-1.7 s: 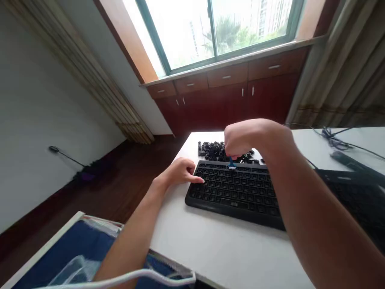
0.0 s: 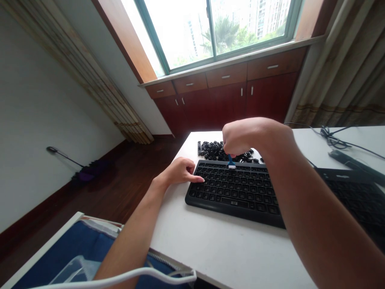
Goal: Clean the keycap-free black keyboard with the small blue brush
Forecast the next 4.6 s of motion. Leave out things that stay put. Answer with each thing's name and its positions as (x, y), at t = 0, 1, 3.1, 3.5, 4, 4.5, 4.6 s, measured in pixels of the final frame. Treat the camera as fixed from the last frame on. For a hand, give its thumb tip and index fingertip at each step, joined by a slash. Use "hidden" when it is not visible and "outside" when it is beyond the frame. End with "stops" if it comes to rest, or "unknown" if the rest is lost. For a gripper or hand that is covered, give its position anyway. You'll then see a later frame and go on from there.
right hand: (235, 158)/(237, 158) (234, 158)/(235, 158) (231, 158)/(228, 158) (232, 156)/(231, 158) (232, 158)/(232, 159) (228, 159)/(226, 159) (227, 159)/(225, 158)

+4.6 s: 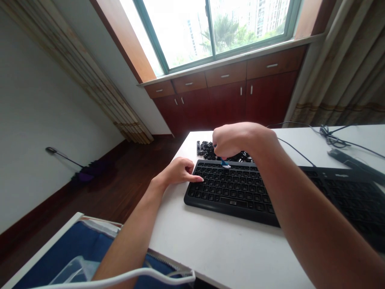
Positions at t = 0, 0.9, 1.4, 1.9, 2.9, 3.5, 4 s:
small blue brush with white bristles: (223, 162) (215, 161) (213, 161) (209, 161) (202, 161) (198, 161) (194, 158)
right hand: (225, 159)/(223, 158) (217, 157)/(216, 157) (213, 156)/(211, 155) (211, 156)/(208, 155) (204, 158)/(202, 159) (202, 160)/(201, 160) (201, 158)/(199, 160)

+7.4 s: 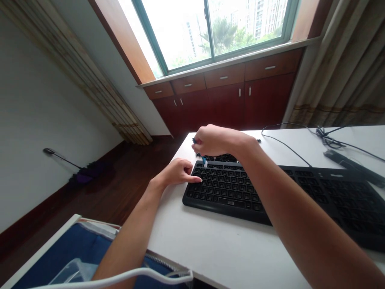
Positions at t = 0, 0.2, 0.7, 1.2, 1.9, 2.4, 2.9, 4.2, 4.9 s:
small blue brush with white bristles: (203, 157) (220, 159) (218, 163) (205, 160) (250, 186) (258, 188) (255, 184) (223, 169) (221, 170)
left hand: (199, 180)/(184, 175) (199, 180)/(183, 175) (199, 180)/(183, 175) (199, 179)/(184, 174) (198, 159)/(194, 166) (203, 165)/(195, 173) (213, 145)/(210, 154) (225, 164)/(230, 166) (224, 167)/(227, 174)
right hand: (195, 149)/(199, 151) (213, 152)/(217, 153) (217, 158)/(218, 159) (197, 149)/(206, 154) (268, 200)/(253, 191) (276, 205)/(265, 195) (271, 193)/(261, 184) (249, 228)/(233, 222) (249, 230)/(232, 223)

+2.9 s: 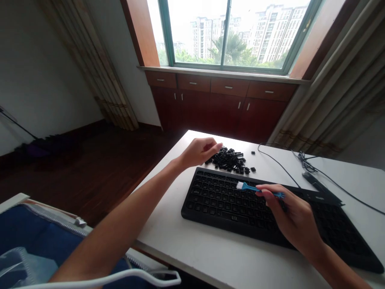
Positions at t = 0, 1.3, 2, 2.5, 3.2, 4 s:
small blue brush with white bristles: (254, 189) (227, 170) (225, 171) (226, 171) (230, 172) (232, 172)
left hand: (221, 147)/(215, 155) (230, 166)/(232, 170) (228, 169)/(229, 176) (229, 172)/(231, 177) (234, 178)/(235, 177) (235, 180)/(239, 177)
right hand: (266, 198)/(260, 189) (243, 226)/(232, 219) stops

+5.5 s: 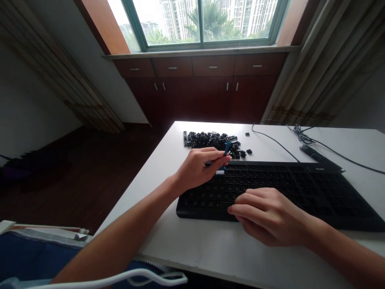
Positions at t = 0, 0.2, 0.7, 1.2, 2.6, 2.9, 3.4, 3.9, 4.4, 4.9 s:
small blue brush with white bristles: (224, 157) (225, 158) (222, 157) (224, 155) (218, 159) (218, 162) (218, 159) (220, 158) (217, 162) (213, 163)
left hand: (228, 162)/(231, 162) (229, 161)/(234, 162) (226, 159)/(231, 162) (226, 163)/(235, 160) (220, 161)/(223, 165) (219, 164)/(226, 163) (217, 165)/(226, 155) (221, 164)/(226, 160) (218, 167)/(224, 164) (210, 167)/(219, 167)

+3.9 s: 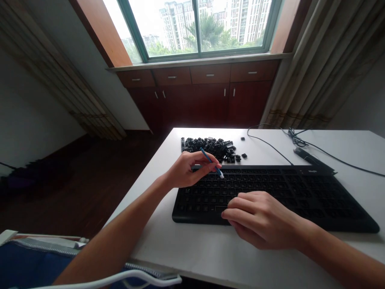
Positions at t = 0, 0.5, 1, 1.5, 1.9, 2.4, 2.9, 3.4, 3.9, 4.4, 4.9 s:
small blue brush with white bristles: (213, 164) (211, 167) (206, 168) (205, 169) (208, 165) (212, 165) (202, 165) (204, 165) (208, 166) stops
left hand: (214, 169)/(219, 165) (212, 172)/(218, 169) (204, 173)/(212, 172) (203, 172)/(212, 172) (212, 168)/(219, 156) (215, 171)/(220, 168) (204, 171)/(209, 168) (206, 171)/(212, 167) (211, 173)/(218, 170) (209, 175)/(217, 171) (211, 173)/(217, 169)

